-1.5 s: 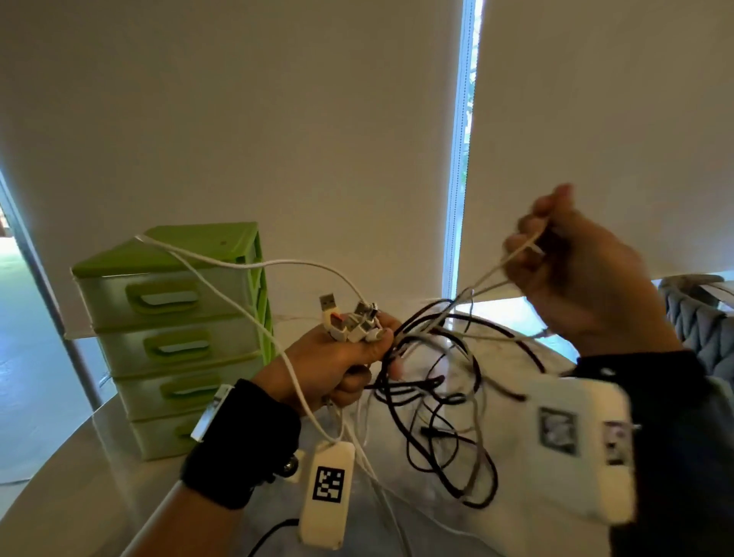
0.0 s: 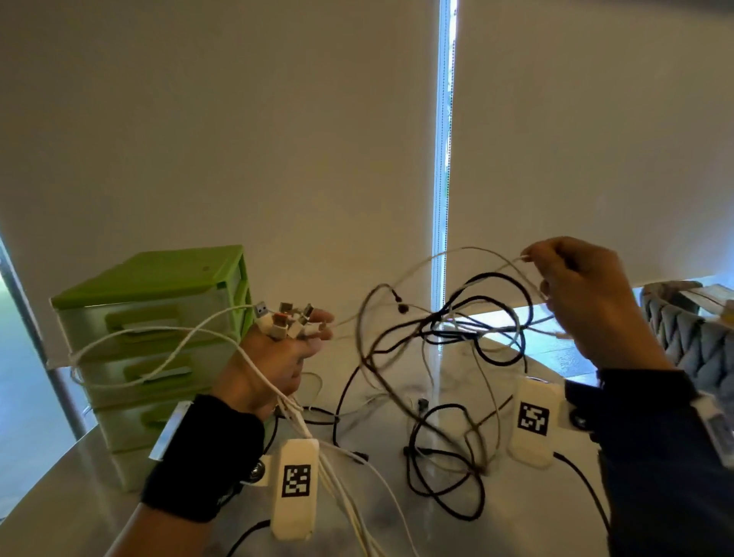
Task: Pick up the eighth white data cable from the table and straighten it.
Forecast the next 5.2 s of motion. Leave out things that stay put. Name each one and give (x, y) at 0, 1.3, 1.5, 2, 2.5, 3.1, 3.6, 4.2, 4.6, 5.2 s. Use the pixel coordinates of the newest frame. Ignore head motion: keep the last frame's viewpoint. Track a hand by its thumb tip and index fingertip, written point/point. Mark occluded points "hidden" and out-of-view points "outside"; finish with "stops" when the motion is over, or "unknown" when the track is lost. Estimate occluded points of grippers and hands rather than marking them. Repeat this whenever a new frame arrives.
bundle of white USB cables: (287, 326) (346, 351) (311, 336) (292, 329) (289, 326) (288, 326) (278, 323) (292, 323) stops
white data cable: (493, 253) (432, 286) (458, 301) (435, 306) (400, 290) (404, 287) (410, 293) (421, 316) (417, 310) (403, 311)
tangled black cables: (442, 362) (428, 391) (410, 379) (393, 355) (376, 348) (377, 346) (367, 340) (378, 365) (386, 365) (377, 370)
left hand: (318, 339)/(330, 322) (392, 353)/(399, 349) (361, 325)/(367, 333) (342, 311)/(349, 316) (342, 310)/(345, 318) (338, 308)/(341, 321) (321, 303)/(330, 318) (332, 311)/(337, 319) (340, 316)/(342, 327) (342, 318)/(348, 326)
right hand: (531, 246)/(516, 259) (455, 251)/(445, 257) (484, 261)/(479, 276) (456, 306)/(438, 307) (410, 304)/(398, 288) (407, 315)/(406, 242) (435, 300)/(423, 281) (518, 266)/(505, 258) (416, 314)/(406, 314) (398, 313)/(399, 296)

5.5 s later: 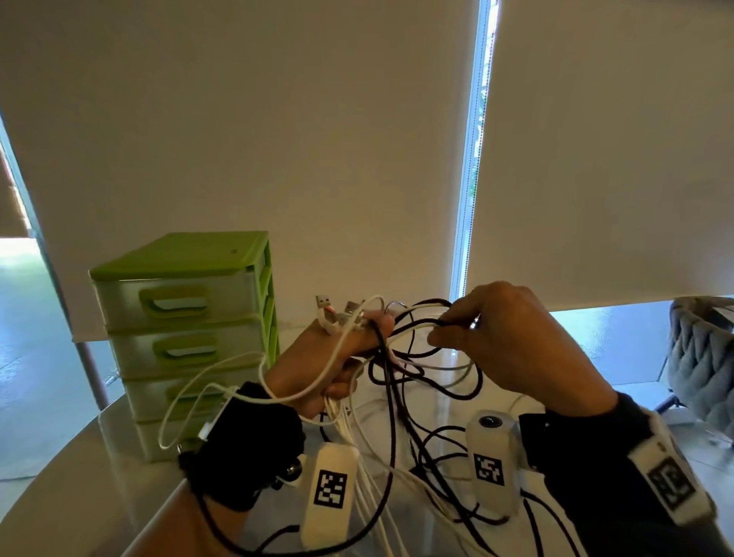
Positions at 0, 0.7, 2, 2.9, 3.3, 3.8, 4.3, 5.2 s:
bundle of white USB cables: (341, 320) (330, 314) (318, 303) (309, 298) (316, 302) (301, 297) (300, 296) (311, 303)
white data cable: (430, 349) (458, 286) (434, 325) (438, 299) (436, 338) (461, 277) (486, 264) (484, 274)
tangled black cables: (413, 379) (406, 361) (393, 361) (394, 339) (402, 356) (396, 336) (398, 339) (403, 343)
left hand: (390, 324)/(399, 334) (373, 317)/(370, 331) (358, 313)/(354, 328) (356, 297)/(344, 318) (362, 311)/(352, 320) (347, 299)/(338, 316) (346, 299)/(336, 313) (355, 314)/(350, 315)
right hand: (423, 327)/(428, 328) (475, 300)/(480, 280) (426, 348)/(420, 305) (453, 312)/(455, 251) (406, 353)/(393, 333) (499, 263)/(484, 265) (528, 292)/(520, 252) (507, 273)/(501, 276)

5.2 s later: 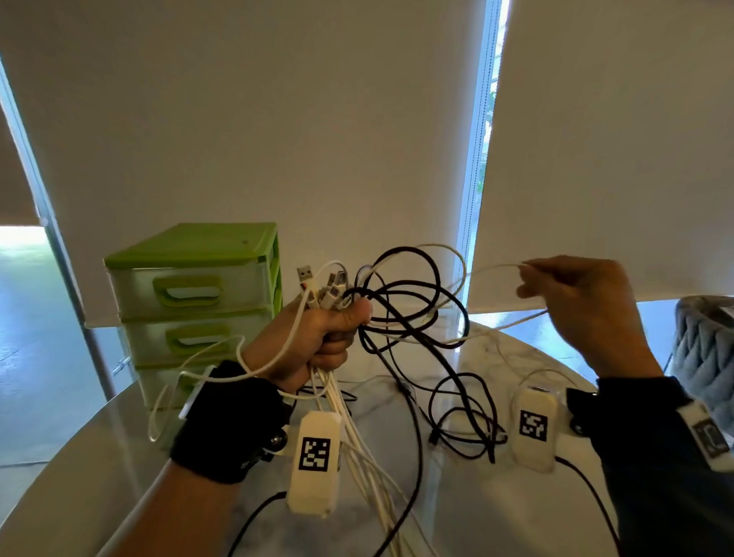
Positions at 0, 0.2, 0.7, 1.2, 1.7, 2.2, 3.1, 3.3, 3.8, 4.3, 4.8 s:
bundle of white USB cables: (323, 294) (322, 294) (325, 299) (348, 311) (344, 312) (356, 315) (313, 296) (305, 288) (312, 282) (322, 290) (350, 310)
white data cable: (495, 268) (518, 260) (471, 341) (458, 262) (438, 304) (502, 231) (432, 300) (479, 281) (472, 309) (413, 344) (404, 325)
tangled black cables: (415, 335) (413, 334) (406, 353) (419, 361) (418, 371) (422, 353) (397, 354) (391, 347) (411, 339) (405, 349) (420, 366)
left hand: (368, 305)/(362, 306) (366, 305)/(354, 319) (370, 312)/(364, 324) (388, 344)/(364, 346) (382, 343)/(355, 349) (387, 352)/(365, 345) (361, 320)/(340, 328) (366, 303)/(329, 313) (364, 278)/(346, 311) (373, 292)/(356, 324) (395, 361)/(372, 345)
right hand: (519, 267)/(513, 270) (552, 273)/(544, 281) (444, 278)/(433, 272) (477, 251)/(460, 258) (452, 288)/(453, 328) (551, 227)/(541, 242) (438, 304)/(427, 312) (491, 266)/(489, 293) (468, 315)/(441, 282) (425, 334)/(394, 335) (413, 315)/(400, 313)

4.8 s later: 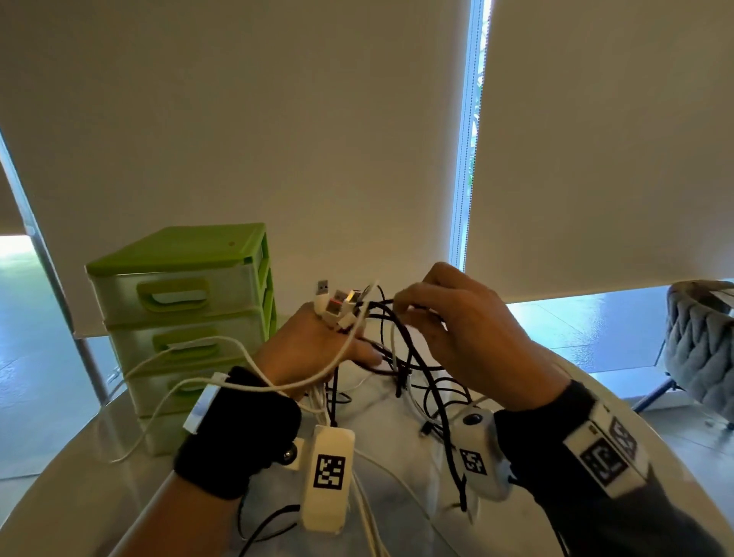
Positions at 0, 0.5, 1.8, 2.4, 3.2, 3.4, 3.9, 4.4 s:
bundle of white USB cables: (338, 309) (320, 316) (346, 309) (352, 320) (347, 310) (337, 304) (321, 302) (362, 308)
white data cable: (392, 322) (554, 252) (377, 357) (445, 277) (411, 270) (402, 280) (406, 309) (410, 338)
tangled black cables: (411, 362) (442, 323) (382, 415) (410, 418) (408, 436) (408, 436) (408, 436) (408, 402)
left hand: (385, 358)/(361, 343) (359, 354)/(351, 307) (381, 324)/(376, 337) (388, 333)/(389, 345) (384, 315)/(379, 337) (374, 303)/(373, 321) (356, 303)/(350, 311) (406, 321)/(415, 292)
right hand: (401, 311)/(388, 309) (614, 249)/(605, 234) (378, 328)/(351, 294) (467, 287)/(474, 206) (434, 291)/(426, 251) (390, 375)/(396, 332) (424, 392)/(425, 389) (414, 305)/(404, 321)

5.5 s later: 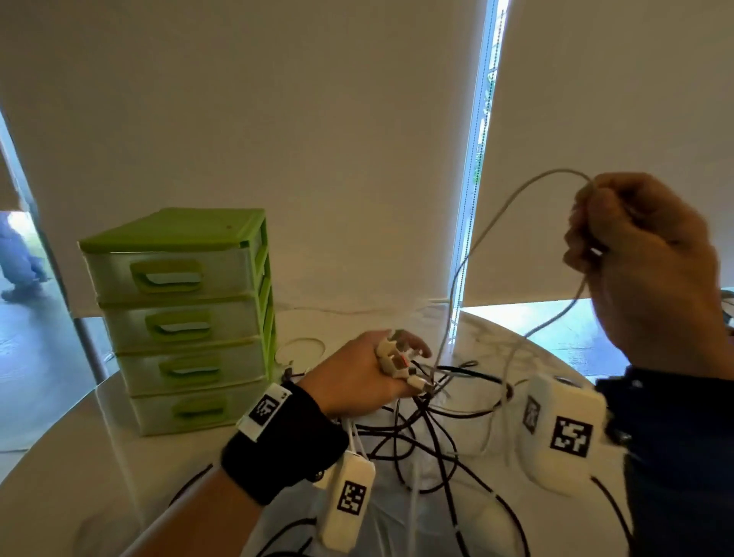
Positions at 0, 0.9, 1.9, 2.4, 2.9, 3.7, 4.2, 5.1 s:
bundle of white USB cables: (397, 359) (359, 319) (343, 290) (337, 302) (327, 297) (344, 305) (338, 298) (323, 289)
white data cable: (533, 180) (409, 280) (417, 234) (409, 266) (445, 241) (448, 281) (417, 283) (486, 247)
tangled black cables: (427, 419) (399, 387) (390, 347) (390, 352) (383, 355) (396, 374) (385, 371) (382, 367)
left hand: (431, 385)/(433, 363) (394, 339)/(398, 340) (368, 294)/(380, 302) (387, 297)/(388, 309) (359, 285)/(364, 299) (376, 300)/(377, 320) (374, 292)/(372, 317) (362, 284)/(362, 310)
right hand: (585, 194)/(579, 200) (421, 265)/(409, 270) (425, 284)/(428, 266) (422, 303)/(419, 301) (472, 265)/(469, 257) (476, 282)/(484, 216) (419, 321)/(424, 321) (548, 240)/(541, 238)

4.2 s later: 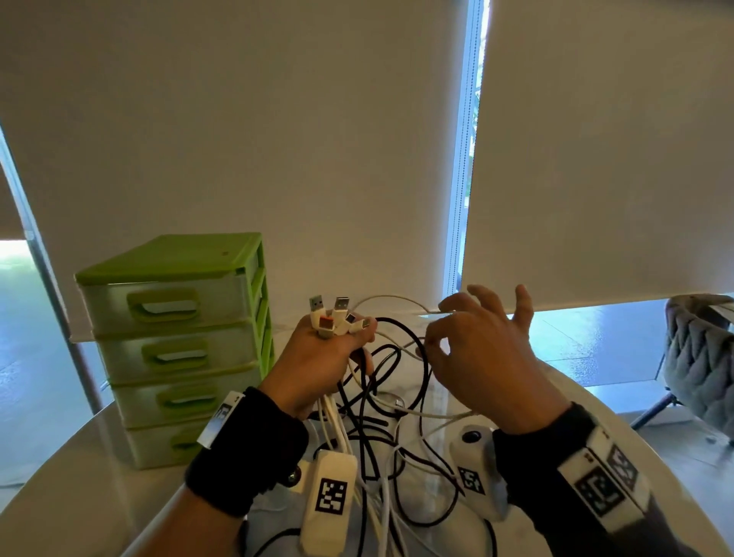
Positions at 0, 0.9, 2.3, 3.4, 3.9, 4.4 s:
bundle of white USB cables: (335, 322) (320, 314) (361, 343) (352, 326) (365, 357) (343, 352)
white data cable: (413, 304) (479, 267) (388, 351) (416, 360) (432, 314) (495, 361)
tangled black cables: (384, 396) (383, 392) (390, 432) (400, 430) (410, 447) (406, 452)
left hand: (370, 315)/(369, 340) (358, 307)/(359, 333) (400, 358)/(405, 371) (384, 335)/(393, 357) (403, 381)/(418, 394) (388, 377)/(378, 395)
right hand: (417, 343)/(422, 342) (540, 258)/(534, 257) (380, 324)/(359, 313) (410, 303)/(380, 306) (446, 279)/(435, 305) (634, 259)/(603, 270)

